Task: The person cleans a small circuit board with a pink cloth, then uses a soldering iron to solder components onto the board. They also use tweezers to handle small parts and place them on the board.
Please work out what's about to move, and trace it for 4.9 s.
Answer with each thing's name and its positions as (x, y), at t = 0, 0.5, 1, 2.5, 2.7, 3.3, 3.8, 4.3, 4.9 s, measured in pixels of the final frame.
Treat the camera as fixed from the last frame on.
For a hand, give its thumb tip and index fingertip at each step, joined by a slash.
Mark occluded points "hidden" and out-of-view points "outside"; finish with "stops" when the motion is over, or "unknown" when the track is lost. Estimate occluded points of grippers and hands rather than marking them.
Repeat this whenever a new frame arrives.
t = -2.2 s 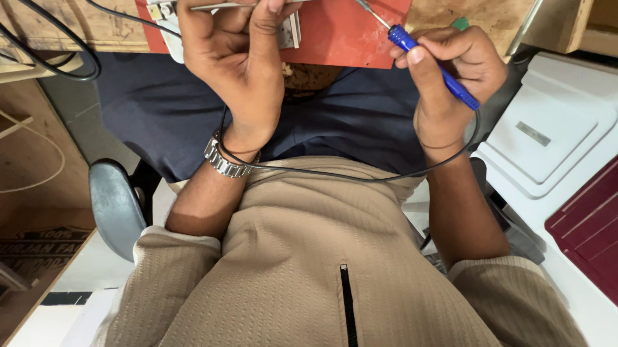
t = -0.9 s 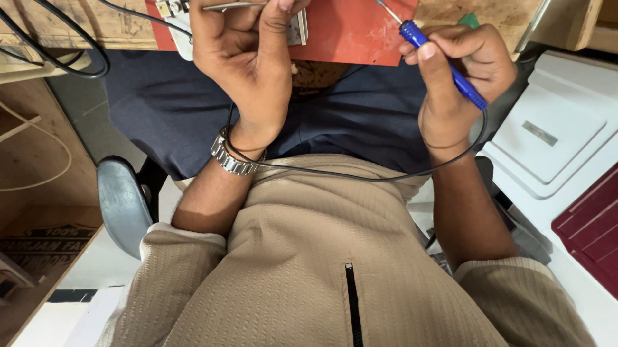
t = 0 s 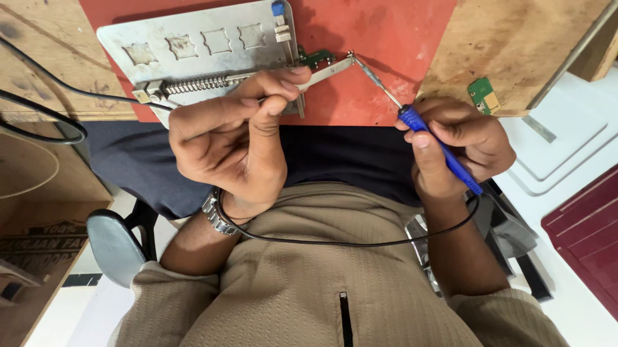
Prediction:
left hand: (271, 102)/(238, 104) (274, 107)/(237, 108) (273, 115)/(244, 114) (281, 115)/(252, 112) (281, 115)/(252, 113) (282, 114)/(252, 112) (282, 113)/(252, 111) (282, 109)/(249, 106) (280, 109)/(249, 107)
right hand: (422, 128)/(441, 129) (424, 134)/(444, 135) (424, 133)/(445, 135) (412, 136)/(435, 141) (413, 138)/(436, 142) (414, 137)/(437, 142) (416, 137)/(439, 143) (412, 138)/(435, 144) (409, 140)/(432, 145)

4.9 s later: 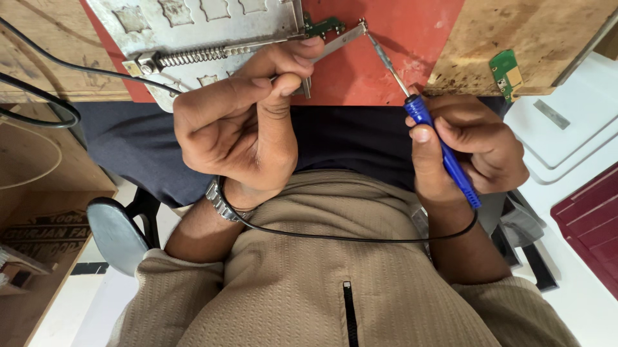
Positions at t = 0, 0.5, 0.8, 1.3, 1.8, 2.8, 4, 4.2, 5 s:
blue soldering iron: (425, 120) (423, 120) (424, 119) (429, 111) (426, 106) outside (506, 8) (496, 7) (493, 7)
flat steel tweezers: (312, 60) (312, 59) (311, 58) (314, 62) (315, 61) (320, 71) (326, 68) stops
tiny metal connector: (363, 23) (363, 23) (363, 23) (359, 26) (355, 26) (357, 34) (364, 31) stops
left hand: (283, 86)/(250, 84) (285, 85)/(252, 84) (284, 85)/(251, 83) (288, 95)/(258, 91) (291, 100)/(263, 97) (299, 108)/(282, 105) (303, 106)/(285, 106) (300, 104)/(277, 105) (305, 102)/(290, 103)
right hand: (421, 123)/(446, 128) (418, 121)/(445, 129) (420, 120)/(446, 128) (429, 113)/(454, 116) (426, 105)/(450, 109) outside/(518, 15) outside outside/(531, 9) outside/(533, 8)

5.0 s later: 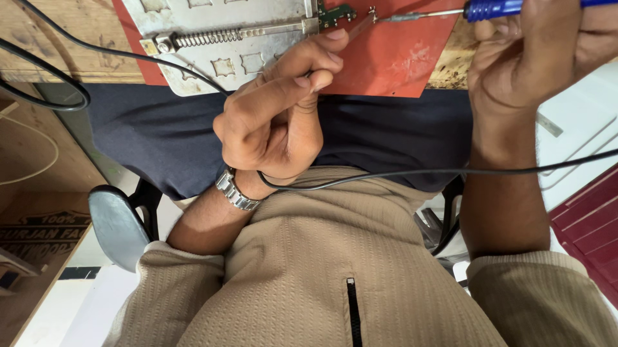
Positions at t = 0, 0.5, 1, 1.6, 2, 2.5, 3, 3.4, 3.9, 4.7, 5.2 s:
blue soldering iron: (492, 8) (499, 4) (496, 5) (494, 4) outside hidden hidden hidden hidden hidden hidden
flat steel tweezers: (338, 44) (340, 41) (337, 44) (337, 42) (278, 60) (225, 27) (272, 9) outside (270, 4) (425, 153) (440, 84)
tiny metal connector: (373, 13) (377, 10) (372, 15) (372, 12) (385, 3) (357, 24) stops
left hand: (316, 81)/(303, 80) (318, 82)/(304, 80) (315, 83)/(303, 81) (315, 82)/(301, 80) (275, 65)/(235, 64) (238, 16)/(199, 15) outside outside outside (419, 195)/(437, 189) (361, 0)/outside
right hand: outside/(530, 8) outside/(536, 6) outside/(542, 6) outside/(531, 14) outside unknown

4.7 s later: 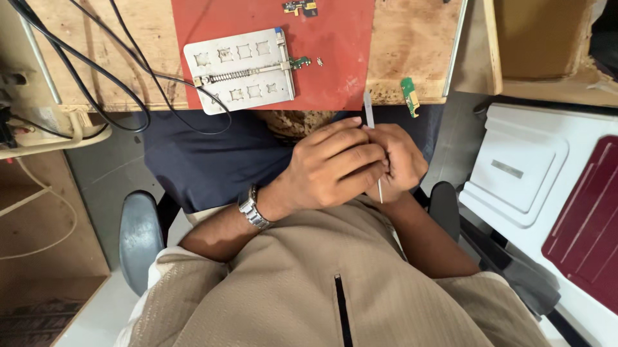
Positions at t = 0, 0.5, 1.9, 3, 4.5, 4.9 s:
flat steel tweezers: (374, 145) (383, 120) (365, 122) (354, 109) (356, 101) (363, 117)
tiny metal connector: (320, 62) (320, 62) (320, 62) (335, 75) (336, 70) (341, 81)
left hand: (374, 169)/(381, 159) (336, 80)/(328, 69) (324, 88)/(329, 77) (316, 78)/(315, 71) (317, 78)/(317, 73) (327, 98)/(324, 83)
right hand: (361, 142)/(373, 126) (374, 111)/(382, 104) (352, 120)/(358, 118) (350, 109)/(355, 99) (357, 101)/(359, 95) (369, 112)/(356, 116)

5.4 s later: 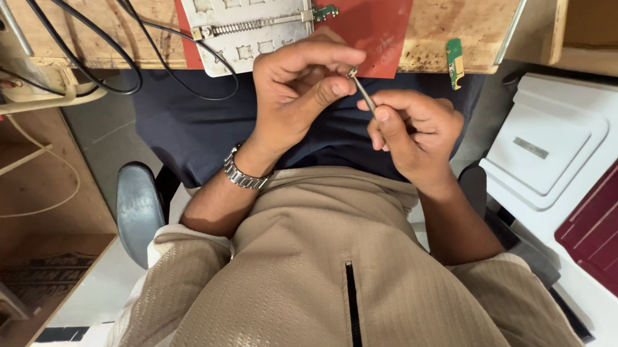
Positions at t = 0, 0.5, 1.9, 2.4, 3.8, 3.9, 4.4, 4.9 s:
flat steel tweezers: (375, 111) (371, 115) (381, 121) (386, 47) (495, 17) (528, 28) (456, 73) (365, 77)
tiny metal connector: (352, 72) (345, 79) (355, 103) (374, 4) (378, 16) stops
left hand: (352, 87)/(356, 59) (342, 89)/(353, 70) (350, 123)/(363, 93) (318, 34)/(312, 23) (360, 4)/outside outside outside outside/(248, 11)
right hand: (382, 105)/(372, 101) (374, 110)/(364, 107) (377, 119)/(386, 107) (392, 48)/(384, 46) (478, 33)/(485, 22) (491, 26)/(487, 32) (423, 56)/(414, 59) (353, 86)/(371, 69)

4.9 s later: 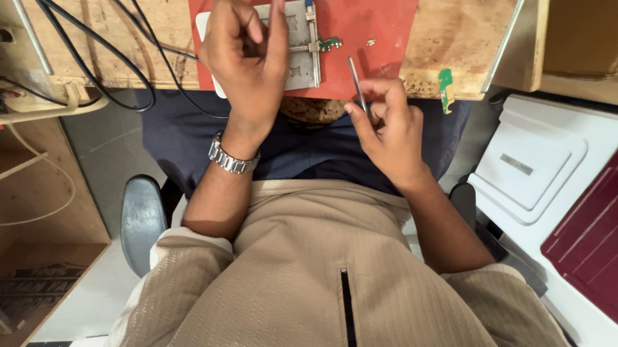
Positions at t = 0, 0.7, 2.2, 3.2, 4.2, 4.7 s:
flat steel tweezers: (361, 96) (433, 36) (439, 60) stops
left hand: (281, 0)/(256, 37) (270, 1)/(254, 45) outside outside unknown
right hand: (350, 104)/(367, 89) (425, 59)/(447, 35) outside outside outside (497, 7)/outside

